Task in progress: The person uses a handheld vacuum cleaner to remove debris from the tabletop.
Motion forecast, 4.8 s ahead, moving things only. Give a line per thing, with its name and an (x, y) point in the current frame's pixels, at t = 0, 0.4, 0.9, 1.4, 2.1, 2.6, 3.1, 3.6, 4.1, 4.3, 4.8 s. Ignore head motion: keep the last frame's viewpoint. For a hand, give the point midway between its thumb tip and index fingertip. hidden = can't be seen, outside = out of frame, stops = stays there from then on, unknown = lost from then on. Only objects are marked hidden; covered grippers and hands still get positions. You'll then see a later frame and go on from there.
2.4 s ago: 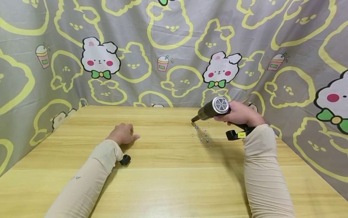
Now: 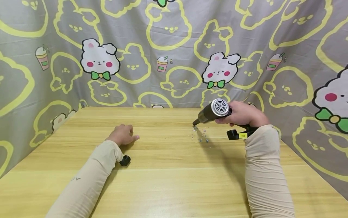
right hand: (220, 120) (223, 121) (222, 121) (226, 123) (228, 123) (227, 124) (224, 124) (225, 124) (225, 126) (223, 127) (221, 127)

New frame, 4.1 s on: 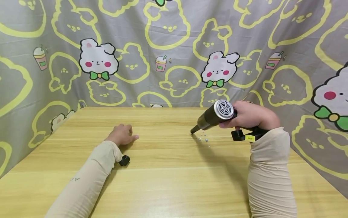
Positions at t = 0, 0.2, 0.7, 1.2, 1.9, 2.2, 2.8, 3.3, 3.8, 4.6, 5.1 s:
black and silver handheld vacuum cleaner: (215, 114) (213, 115) (211, 115) (215, 115) (218, 118) (219, 118) (225, 117) (225, 117) (227, 117) (228, 117) (234, 116)
right hand: (224, 125) (222, 126) (220, 126) (224, 127) (225, 128) (227, 129) (232, 128) (234, 131) (234, 130) (235, 128) (240, 127)

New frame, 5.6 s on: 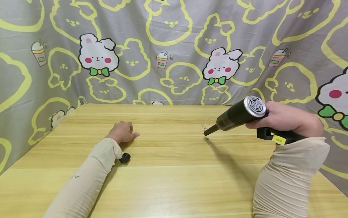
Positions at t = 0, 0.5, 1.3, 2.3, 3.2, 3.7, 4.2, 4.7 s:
black and silver handheld vacuum cleaner: (242, 113) (244, 114) (247, 118) (240, 117) (231, 116) (229, 116) (226, 115) (225, 115)
right hand: (246, 123) (250, 124) (256, 131) (248, 129) (239, 129) (237, 129) (235, 128) (233, 127)

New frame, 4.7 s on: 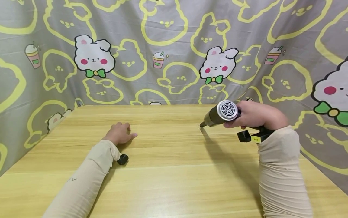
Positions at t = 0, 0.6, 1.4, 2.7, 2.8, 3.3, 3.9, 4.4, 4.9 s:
black and silver handheld vacuum cleaner: (221, 114) (219, 113) (221, 114) (224, 114) (223, 114) (223, 112) (223, 111) (220, 111) (222, 107)
right hand: (229, 126) (226, 124) (228, 125) (232, 127) (231, 126) (229, 122) (229, 121) (225, 120) (227, 117)

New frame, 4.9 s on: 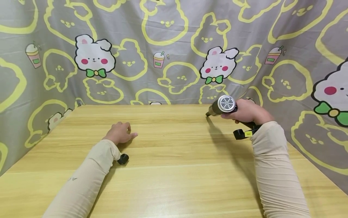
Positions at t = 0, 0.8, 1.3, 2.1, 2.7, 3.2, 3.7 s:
black and silver handheld vacuum cleaner: (222, 107) (223, 107) (222, 108) (219, 106) (218, 93) (208, 102) (208, 104)
right hand: (227, 117) (228, 117) (227, 117) (225, 114) (212, 97) (202, 107) (202, 109)

